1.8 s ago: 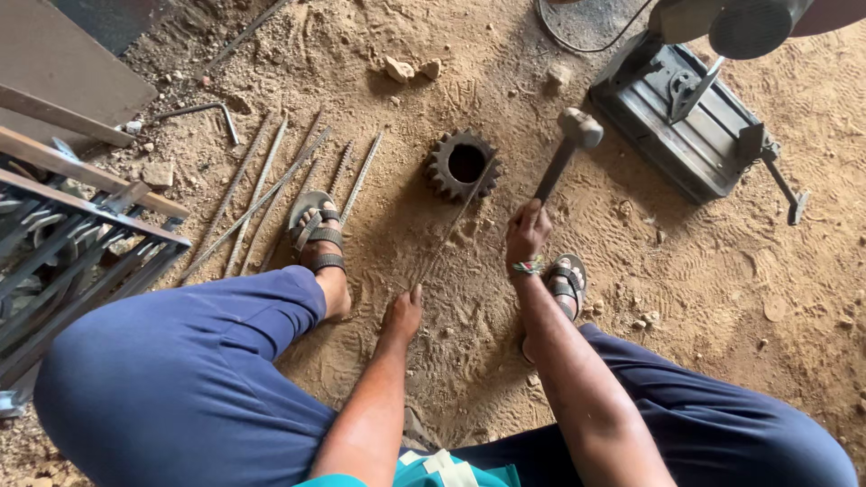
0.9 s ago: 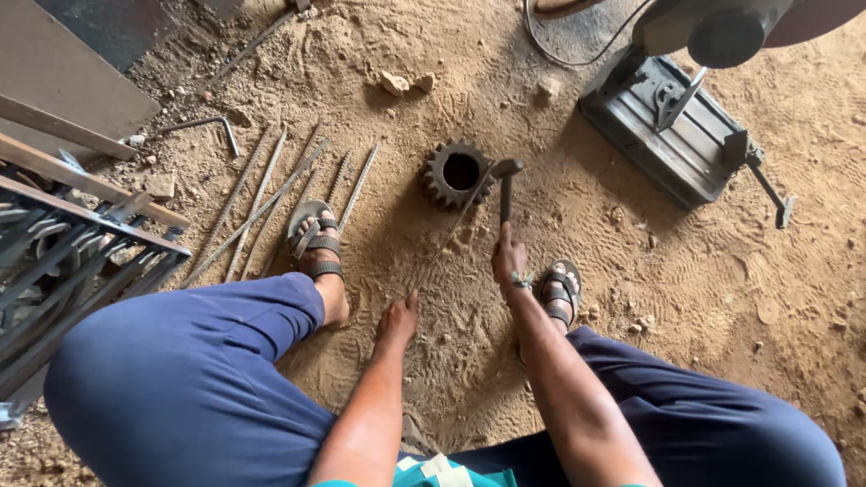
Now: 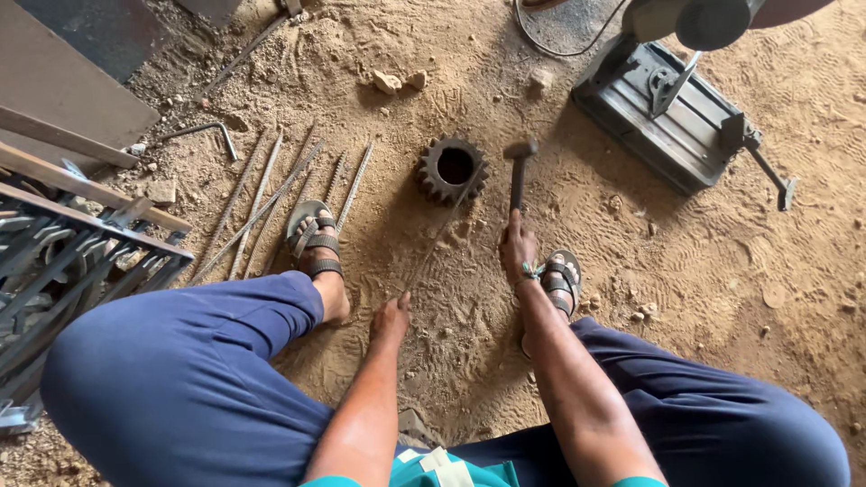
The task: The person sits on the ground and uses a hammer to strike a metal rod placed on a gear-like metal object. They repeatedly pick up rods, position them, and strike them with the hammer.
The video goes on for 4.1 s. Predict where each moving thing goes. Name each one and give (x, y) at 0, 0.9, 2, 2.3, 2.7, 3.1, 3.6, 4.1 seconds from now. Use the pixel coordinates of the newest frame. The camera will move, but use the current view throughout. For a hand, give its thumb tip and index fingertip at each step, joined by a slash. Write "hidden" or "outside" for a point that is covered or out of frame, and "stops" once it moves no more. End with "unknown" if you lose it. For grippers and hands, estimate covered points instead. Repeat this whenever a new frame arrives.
hammer: (518, 179) (542, 150) (506, 174) (502, 181) (531, 167) (508, 196) (513, 192) (518, 177)
right hand: (517, 214)/(505, 237) (531, 202)/(516, 219) (508, 211)/(498, 233) (504, 216)/(494, 239) (520, 211)/(507, 225) (508, 228)/(500, 248) (513, 220)/(506, 243) (515, 212)/(502, 236)

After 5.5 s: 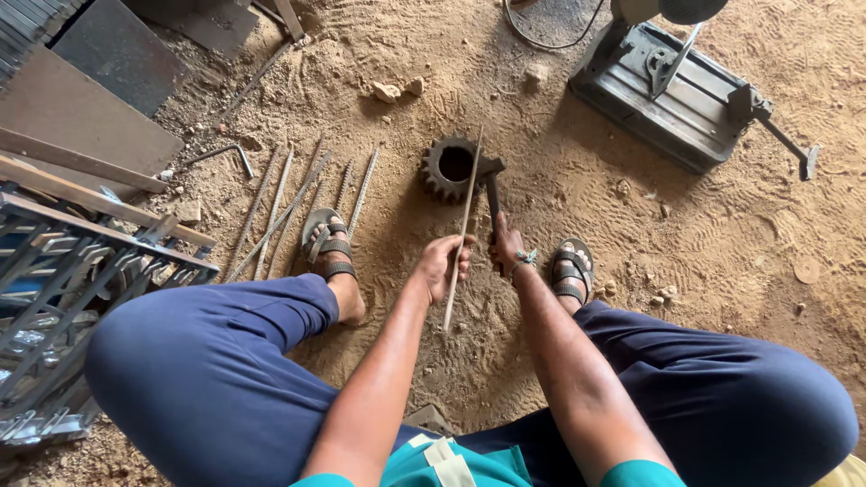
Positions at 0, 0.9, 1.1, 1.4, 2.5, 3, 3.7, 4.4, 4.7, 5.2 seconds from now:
ribbed metal rod: (464, 223) (479, 196) (479, 196) (478, 195) (477, 191) (472, 194) (471, 190) (460, 187) stops
left hand: (457, 237)/(472, 242) (476, 217)/(492, 210) (481, 218)/(492, 208) (482, 217)/(492, 207) (480, 216)/(493, 204) (477, 222)/(485, 209) (477, 226)/(483, 210) (467, 223)/(481, 210) (464, 222)/(478, 210) (459, 220)/(473, 207)

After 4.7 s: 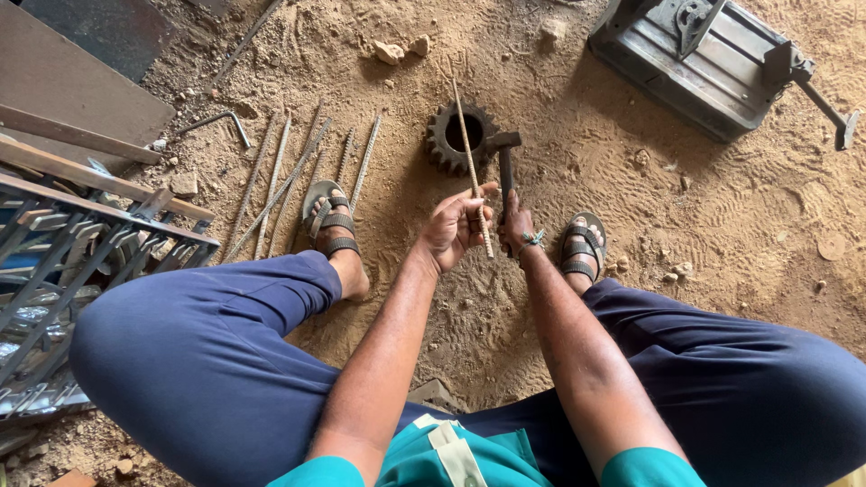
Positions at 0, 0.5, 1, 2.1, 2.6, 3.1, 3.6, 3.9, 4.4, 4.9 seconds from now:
hammer: (506, 165) (505, 165) (506, 165) (502, 163) (498, 155) (497, 152) (494, 152) stops
ribbed metal rod: (471, 162) (469, 162) (469, 162) outside outside outside outside outside outside outside
left hand: (478, 201)/(494, 187) (472, 199)/(488, 184) (476, 199)/(488, 182) outside outside outside outside outside outside outside
right hand: (515, 192)/(503, 222) (514, 189)/(501, 221) (515, 190)/(502, 222) (505, 182)/(493, 217) (499, 170)/(482, 204) stops

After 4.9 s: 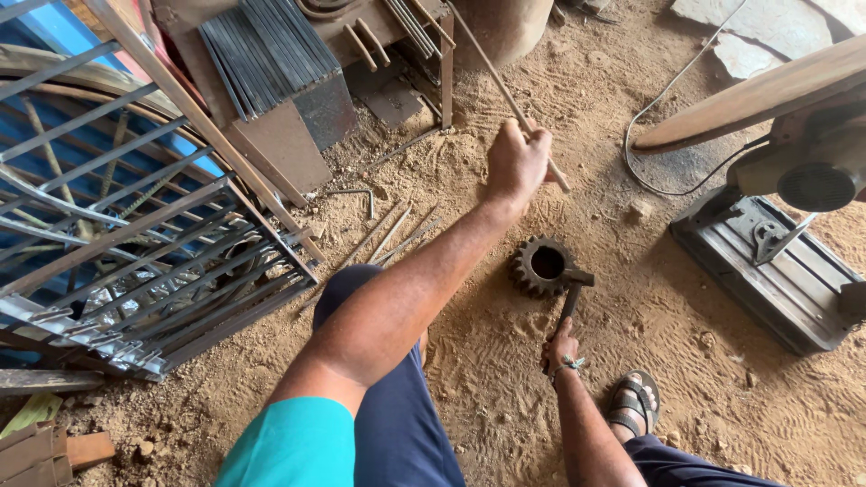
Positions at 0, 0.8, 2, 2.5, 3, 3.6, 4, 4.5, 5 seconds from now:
hammer: (570, 299) (563, 293) (544, 291) (546, 290) (543, 292) (543, 293) (547, 294) (547, 289) (541, 275)
ribbed metal rod: (509, 99) (460, 73) (456, 35) (456, 32) (448, 32) (441, 20) (445, 24) hidden hidden
left hand: (543, 129)/(536, 128) (495, 111)/(469, 87) (501, 101)/(499, 81) (488, 81)/(482, 65) (487, 84)/(491, 80) (473, 75)/(470, 55) (486, 72)/(465, 41) (471, 83)/(470, 79) (348, 363)/(347, 364)
right hand: (570, 316)/(551, 337) (564, 311)/(544, 334) (542, 312)/(524, 330) (543, 312)/(525, 330) (539, 313)/(520, 331) (540, 314)/(522, 338) (543, 317)/(524, 337) (547, 312)/(532, 332) (540, 319)/(526, 333)

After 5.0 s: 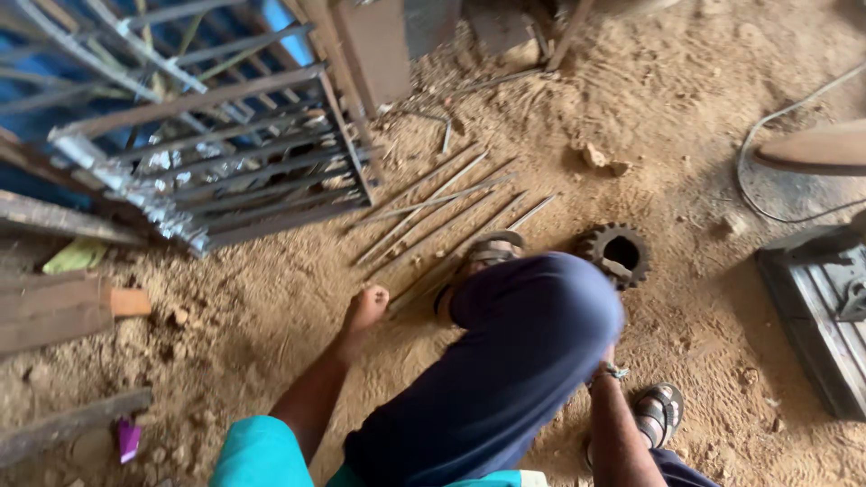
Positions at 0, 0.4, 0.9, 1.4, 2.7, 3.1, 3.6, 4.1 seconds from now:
left hand: (388, 291)/(386, 291) (398, 285)/(399, 288) (454, 296)/(465, 269) (248, 333)/(244, 275) (233, 308)/(221, 239) (517, 399)/(571, 319) (419, 228)/(413, 234) (423, 276)/(416, 271)
right hand: (597, 316)/(576, 324) (589, 328)/(575, 339) (578, 326)/(568, 338) (495, 317)/(495, 328) (497, 333)/(504, 338) (592, 335)/(599, 341) (630, 309)/(637, 302) (629, 298)/(637, 291)

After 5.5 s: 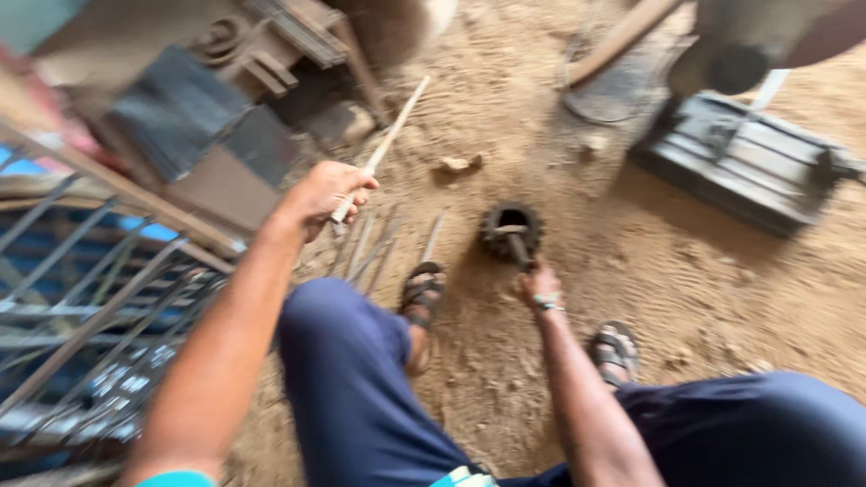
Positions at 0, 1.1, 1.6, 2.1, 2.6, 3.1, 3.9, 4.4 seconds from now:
hammer: (517, 246) (515, 302) (500, 262) (515, 298) (491, 322) (486, 331) (487, 330) (504, 308)
ribbed metal rod: (382, 149) (503, 246) (509, 248) (517, 241) (506, 242) (507, 240) (511, 250) (513, 233)
left hand: (368, 175)/(373, 190) (486, 256)/(497, 271) (492, 272)/(500, 285) (497, 254)/(511, 262) (485, 255)/(502, 260) (496, 254)/(505, 265) (498, 283)/(499, 293) (488, 301)/(487, 303)
right hand: (522, 275)/(531, 261) (507, 314)/(510, 317) (505, 308)/(507, 311) (507, 307)/(513, 307) (486, 342)/(489, 350) (477, 339)/(479, 347) (481, 337)/(484, 348) (498, 330)/(503, 341)

